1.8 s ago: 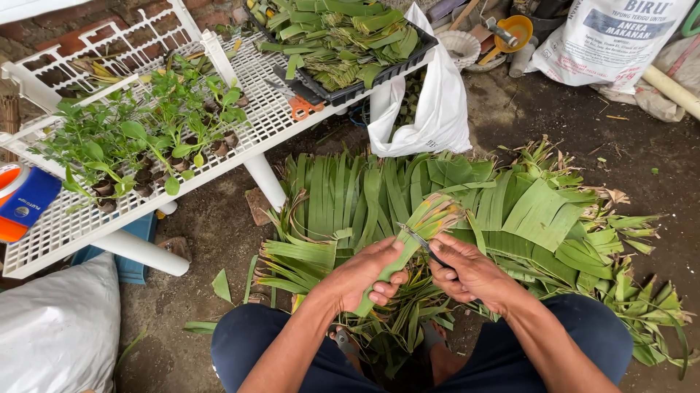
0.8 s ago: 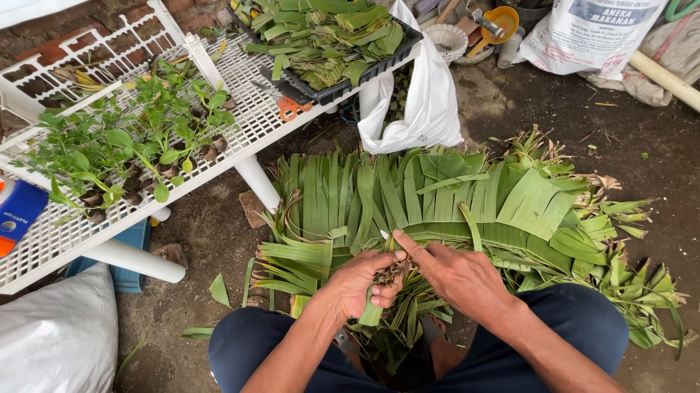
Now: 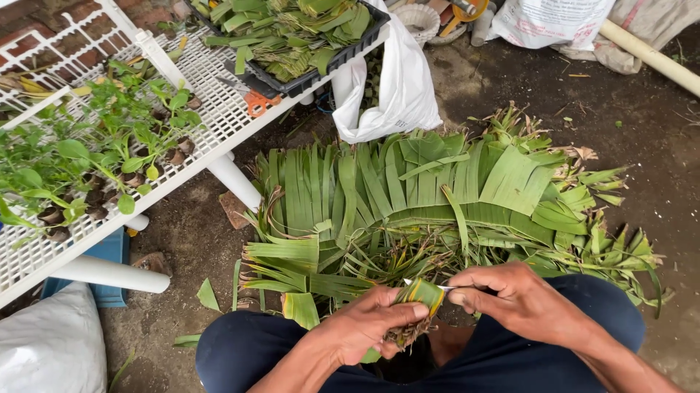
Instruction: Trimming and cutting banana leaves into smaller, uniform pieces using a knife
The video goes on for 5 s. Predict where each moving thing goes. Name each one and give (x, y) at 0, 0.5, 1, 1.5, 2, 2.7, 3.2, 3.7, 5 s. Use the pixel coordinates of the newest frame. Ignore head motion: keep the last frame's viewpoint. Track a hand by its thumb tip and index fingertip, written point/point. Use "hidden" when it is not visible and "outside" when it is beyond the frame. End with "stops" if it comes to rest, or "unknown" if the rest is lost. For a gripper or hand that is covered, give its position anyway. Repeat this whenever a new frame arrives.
small black-handled knife: (440, 288) (501, 258) (435, 287) (452, 234) (485, 214) hidden hidden (422, 221) (204, 109)
stacked bundle of banana leaf strips: (416, 306) (433, 308) (420, 304) (417, 308) (373, 290) outside hidden hidden hidden
left hand: (426, 310)/(412, 306) (444, 325)/(440, 286) (426, 303)/(439, 299) (404, 288)/(428, 308) (363, 249)/(381, 253) outside outside (227, 106)/(230, 111) (247, 202)/(240, 208)
right hand: (455, 299)/(445, 299) (522, 277)/(484, 244) (458, 294)/(417, 266) (470, 260)/(453, 216) (500, 230)/(508, 185) unknown

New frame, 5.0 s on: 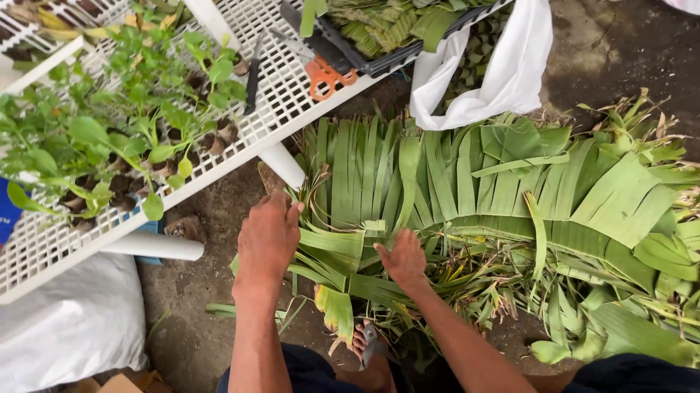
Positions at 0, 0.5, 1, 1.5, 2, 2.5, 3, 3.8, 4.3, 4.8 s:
split banana frond with yellow tips: (334, 262) (365, 243) (515, 373) (581, 332) (515, 342) (500, 314) (538, 313) (399, 225) (357, 282) (342, 294)
left hand: (301, 210)/(291, 213) (361, 250)/(334, 237) (452, 280)/(428, 243) (497, 362)/(492, 342) (344, 345)/(331, 356) (356, 390)/(358, 328) (336, 273)/(294, 238) (225, 241)/(258, 219) (362, 320)/(368, 290) (401, 282)/(397, 274)
right hand: (376, 245)/(396, 241) (404, 214)/(407, 200) (540, 269)/(548, 218) outside outside outside outside (590, 211)/(567, 175) (458, 276)/(451, 244) (430, 322)/(425, 287)

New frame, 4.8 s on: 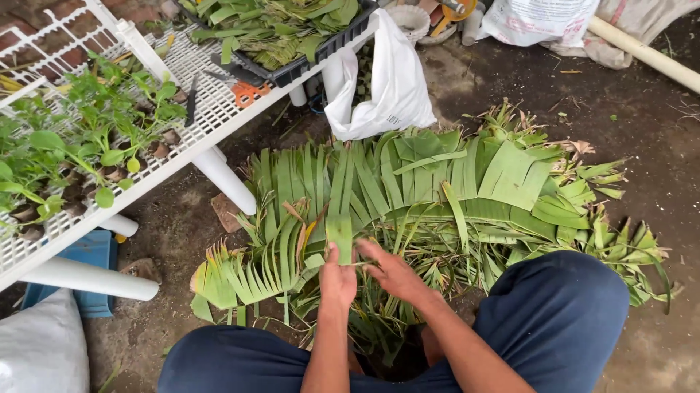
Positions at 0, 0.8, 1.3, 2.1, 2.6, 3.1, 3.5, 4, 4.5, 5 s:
bunch of torn banana leaf strips: hidden hidden hidden hidden hidden hidden (370, 194) (355, 225) (366, 224) (383, 214)
left hand: (333, 242)/(335, 247) (328, 247)/(328, 239) (342, 245)/(340, 236) (347, 258)/(347, 266) (346, 252)/(345, 256) (345, 252)/(347, 256) (342, 252)/(348, 250) (348, 248)/(351, 249) (339, 243)/(350, 254) (346, 238)/(359, 244)
right hand: (361, 268)/(351, 239) (368, 234)/(363, 242) (344, 208)/(339, 196) (359, 251)/(359, 251) (353, 242)/(353, 240) (353, 246)/(352, 243) (371, 180)/(368, 181) (350, 236)/(355, 241) (357, 224)/(363, 229) (378, 225)/(372, 221)

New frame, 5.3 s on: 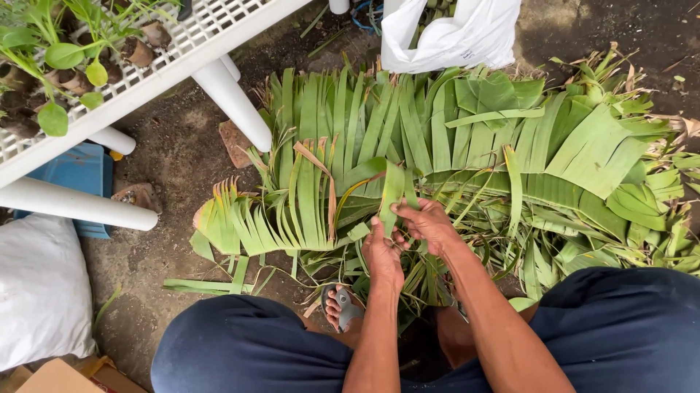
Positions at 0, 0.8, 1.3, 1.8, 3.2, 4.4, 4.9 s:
bunch of torn banana leaf strips: (407, 192) (410, 189) (411, 187) (409, 189) (415, 192) (424, 185) (442, 173)
right hand: (395, 212)/(396, 210) (398, 210)/(404, 213) (397, 209)/(402, 212) (394, 210)/(399, 212) (395, 211)/(401, 212) (400, 200)/(406, 206) (416, 194)/(421, 195)

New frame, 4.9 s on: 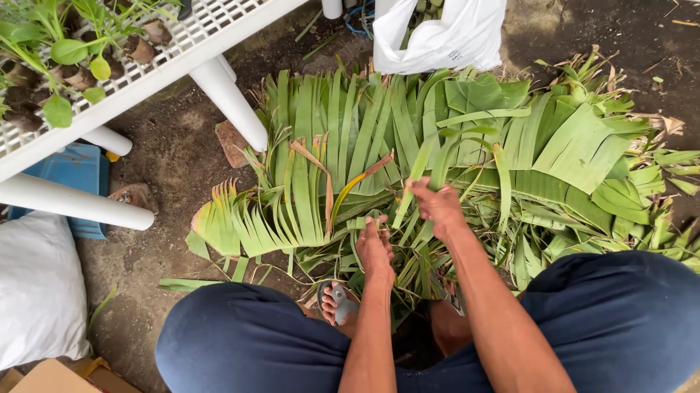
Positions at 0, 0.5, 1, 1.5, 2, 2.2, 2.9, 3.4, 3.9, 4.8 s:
split banana frond with yellow tips: (295, 222) (298, 221) (296, 218) (304, 211) (310, 203) (313, 203) (322, 200) (324, 197) stops
bunch of torn banana leaf strips: (432, 166) (406, 184) (404, 186) (402, 192) (469, 163) (467, 169) (427, 176) (404, 191) (422, 179) (433, 178)
left hand: (368, 220)/(387, 219) (392, 218)/(403, 227) (390, 228)/(405, 239) (364, 229)/(367, 225) (329, 214)/(337, 220) (348, 214)/(353, 209) (362, 203)/(365, 204) (357, 209)/(357, 205) (352, 212)/(355, 211) (341, 208)/(334, 202)
right hand: (408, 186)/(413, 188) (384, 197)/(391, 206) (402, 206)/(397, 212) (403, 222)/(414, 219) (448, 167)/(436, 181) (459, 163)/(443, 175) (438, 177)/(424, 199) (379, 214)/(386, 213) (398, 196)/(401, 197) (404, 202)/(409, 191)

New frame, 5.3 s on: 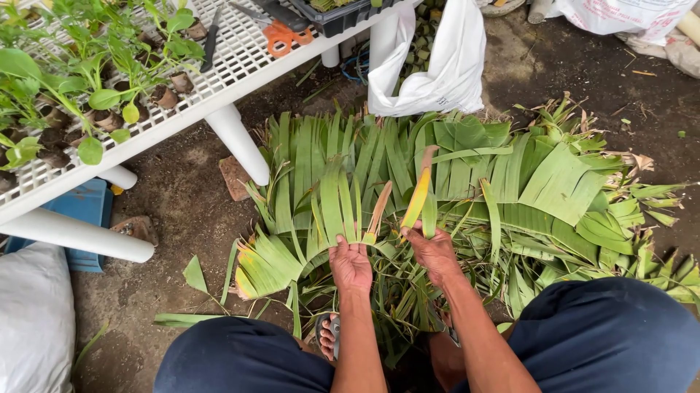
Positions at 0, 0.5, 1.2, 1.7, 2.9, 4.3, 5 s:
split banana frond with yellow tips: (328, 224) (332, 223) (332, 223) (332, 224) (333, 224) (316, 236) (315, 243)
bunch of torn banana leaf strips: (428, 212) (428, 210) (430, 213) (430, 214) (430, 214) (399, 210) (446, 191)
left hand: (341, 240)/(336, 233) (340, 240)/(336, 233) (340, 243)/(334, 236) (340, 244)/(335, 236) (342, 244)/(337, 237) (341, 245)/(353, 244) (346, 232)/(361, 232)
right hand: (401, 231)/(408, 227) (401, 232)/(406, 227) (405, 227)/(408, 224) (405, 228)/(408, 225) (405, 227)/(407, 226) (373, 226)/(382, 233) (432, 191)/(432, 194)

